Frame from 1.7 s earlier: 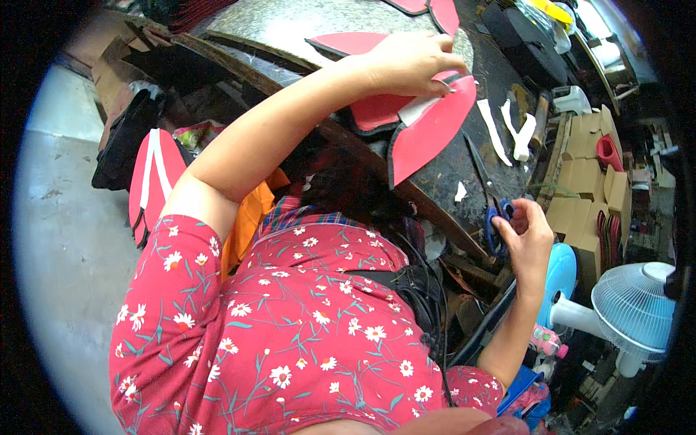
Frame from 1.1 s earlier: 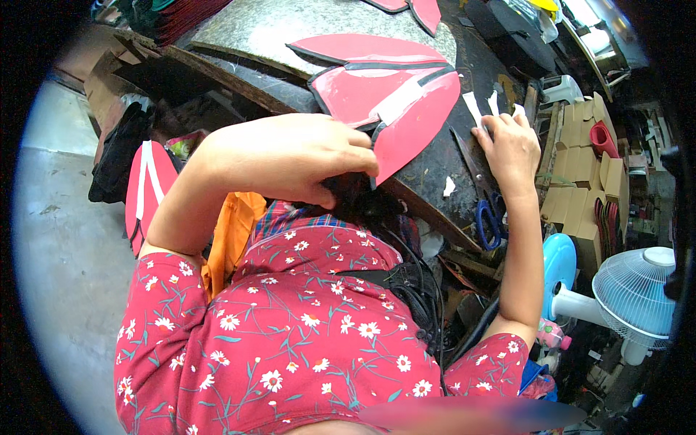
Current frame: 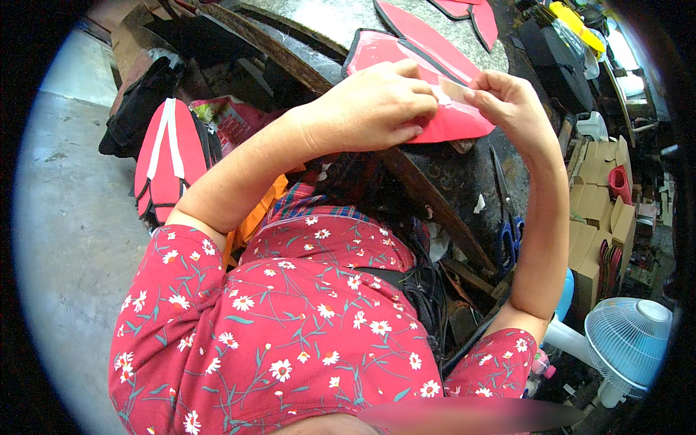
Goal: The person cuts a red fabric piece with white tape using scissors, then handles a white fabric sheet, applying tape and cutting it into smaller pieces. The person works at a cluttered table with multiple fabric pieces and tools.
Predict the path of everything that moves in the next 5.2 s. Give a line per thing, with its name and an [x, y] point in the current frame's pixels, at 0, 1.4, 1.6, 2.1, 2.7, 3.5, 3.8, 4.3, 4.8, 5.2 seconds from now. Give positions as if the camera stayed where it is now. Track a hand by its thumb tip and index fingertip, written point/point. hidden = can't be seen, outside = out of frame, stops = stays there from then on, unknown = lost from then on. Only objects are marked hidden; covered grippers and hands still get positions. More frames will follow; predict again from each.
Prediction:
blue-handled scissors: [506, 212] [506, 212] [506, 212] [505, 212] [528, 200] [518, 179] stops
short white tape strip: [455, 92] [480, 107] [485, 108] [480, 107] [453, 101] stops
long white tape strip: [548, 155] [548, 155] [548, 155] [548, 155] [548, 155] [548, 155] [548, 155] [548, 155] [550, 160] [550, 178]
left hand: [415, 130]/[424, 116] [466, 151]/[467, 105] [471, 155]/[479, 109] [445, 145]/[464, 106] [465, 129]/[461, 113] [466, 134]/[466, 117] [466, 136]/[466, 119] [463, 140]/[467, 120] [453, 152]/[465, 120] [474, 179]/[484, 158]
right hand: [465, 92]/[470, 99] [488, 107]/[499, 121] [500, 112]/[514, 108] [506, 245]/[523, 235] [513, 214]/[517, 217] [506, 194]/[519, 203] [502, 189]/[512, 201] [504, 190]/[518, 206] [532, 176]/[546, 176] [552, 176]/[555, 173]

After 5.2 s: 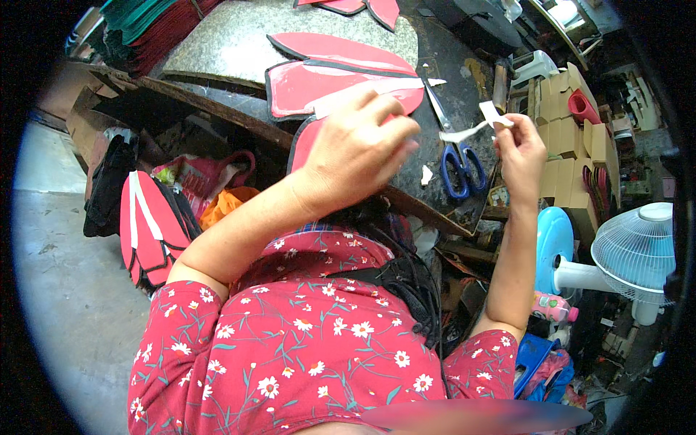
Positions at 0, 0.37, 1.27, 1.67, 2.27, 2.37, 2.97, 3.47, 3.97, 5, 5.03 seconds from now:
blue-handled scissors: [451, 141] [451, 141] [451, 141] [455, 146] [508, 211] [521, 208] [473, 220] [469, 155] hidden hidden hidden
long white tape strip: [484, 124] [449, 208] [437, 179] [424, 158] [447, 179] [450, 189] [437, 165] [436, 171] [406, 133] [372, 69] [372, 69]
left hand: [410, 155]/[412, 132] [442, 132]/[461, 158] [431, 191]/[445, 159] [429, 158]/[430, 164] [430, 182]/[441, 176] [432, 197]/[445, 191] [439, 161]/[440, 165] [431, 175]/[424, 164] [377, 101]/[374, 97] [322, 52]/[314, 43] [325, 52]/[320, 42]
right hand: [496, 123]/[499, 119] [447, 219]/[453, 200] [456, 185]/[452, 180] [465, 184]/[477, 167] [481, 246]/[491, 221] [482, 230]/[499, 206] [464, 252]/[465, 230] [483, 173]/[496, 161] [408, 122]/[408, 129] [378, 66]/[386, 75] [377, 66]/[386, 75]

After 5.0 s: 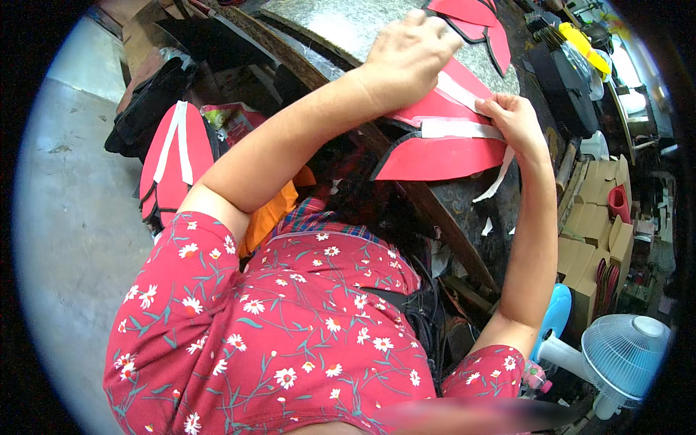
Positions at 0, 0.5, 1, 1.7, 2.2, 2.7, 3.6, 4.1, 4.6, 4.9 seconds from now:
blue-handled scissors: hidden [536, 239] [536, 239] [536, 239] [536, 239] [525, 222] [528, 202] [530, 201] [540, 191] [534, 201]
short white tape strip: [460, 128] [460, 128] [460, 128] [460, 128] [460, 128] [484, 133] [473, 132] stops
long white tape strip: [472, 102] [493, 112] [493, 118] [476, 107] [480, 112] [504, 129] [494, 119] stops
left hand: [440, 69]/[439, 56] [456, 114]/[462, 93] [460, 128]/[465, 103] [445, 123]/[445, 90] [439, 106]/[439, 79] [475, 142]/[483, 110] [468, 147]/[480, 112] stops
right hand: [476, 101]/[479, 112] [505, 112]/[513, 128] [505, 124]/[513, 137] [476, 136]/[491, 110] [529, 188]/[534, 178] [515, 248]/[531, 241] [510, 221]/[528, 222] [512, 219]/[527, 221] [518, 211]/[530, 215] [522, 211]/[524, 221]

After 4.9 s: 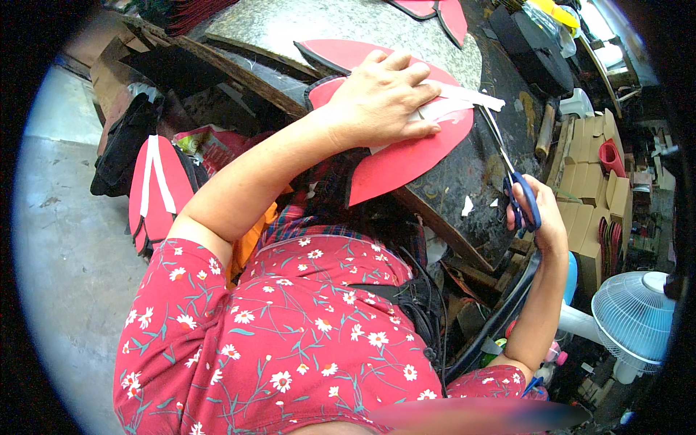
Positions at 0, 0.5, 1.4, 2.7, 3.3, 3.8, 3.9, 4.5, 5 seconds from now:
red fabric shoe upper with black trim: [396, 116] [396, 116] [396, 116] [225, 131] [178, 183] [161, 189] [161, 192] [153, 187] [153, 187]
blue-handled scissors: [512, 172] [511, 172] [499, 158] [493, 136] stops
short white tape strip: [435, 110] [435, 110] [435, 110] hidden [168, 167] [158, 159] [156, 158] [150, 181] [150, 181]
long white tape strip: [451, 92] [451, 92] [451, 92] hidden [152, 171] [145, 181] [144, 183] [137, 181] [137, 181]
left hand: [434, 129]/[443, 88] [434, 129]/[437, 90] [433, 126]/[440, 88] [228, 122]/[246, 86] [175, 224]/[175, 191] [196, 169]/[170, 148] [193, 171]/[169, 150] [343, 123]/[357, 92] [489, 130]/[500, 116]
right hand: [506, 183]/[509, 193] [508, 187]/[509, 191] [491, 168]/[501, 177] [524, 131]/[527, 123] [522, 131]/[521, 130] [511, 139]/[512, 138] [510, 139]/[511, 138] [518, 136]/[519, 153] [520, 136]/[514, 137]

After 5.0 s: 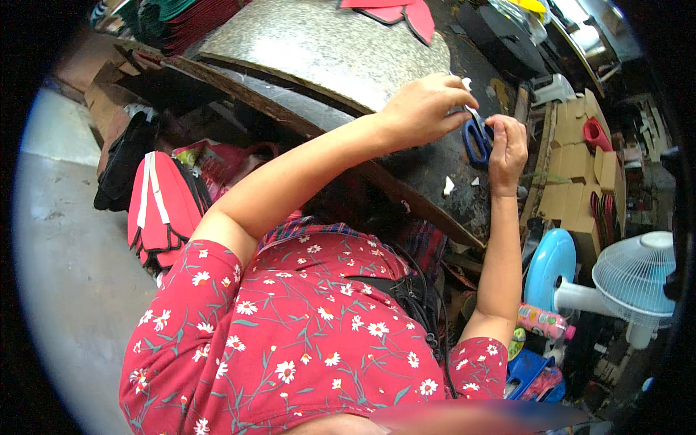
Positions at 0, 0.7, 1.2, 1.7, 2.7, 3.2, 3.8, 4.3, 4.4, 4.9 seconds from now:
left hand: [466, 118]/[475, 105] [479, 117]/[476, 110] [472, 123]/[454, 115] [464, 167]/[474, 157] [441, 242]/[470, 231] [407, 259]/[446, 258] [396, 264]/[438, 257] [419, 271]/[454, 248] [429, 276]/[469, 248] [476, 258]/[504, 227]
right hand: [497, 121]/[492, 123] [492, 121]/[489, 115] [555, 199]/[554, 190] [450, 245]/[452, 245] [413, 306]/[418, 305] [406, 324]/[411, 325] [405, 324]/[409, 326] [438, 240]/[438, 243] [460, 216]/[457, 215] [517, 283]/[514, 274]

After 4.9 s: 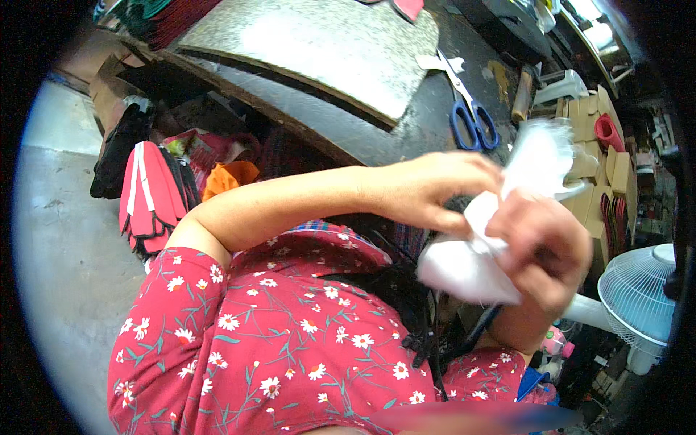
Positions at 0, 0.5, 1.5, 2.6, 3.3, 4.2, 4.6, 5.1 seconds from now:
white fabric sheet: [500, 223] [412, 111] [374, 94] [328, 52] [348, 68] stops
clear jar of yellow glue: outside outside outside outside outside [403, 14] [409, 18] [414, 34]
left hand: [465, 236]/[498, 198] [324, 50]/[352, 32] [383, 83]/[397, 45] [362, 74]/[373, 30] outside outside outside [479, 14]/outside
right hand: [513, 271]/[510, 260] [531, 112]/[526, 100] [510, 121]/[511, 127] [405, 79]/[411, 43] [395, 80]/[399, 49] [434, 51]/[444, 4] [380, 53]/outside [381, 80]/[393, 44]

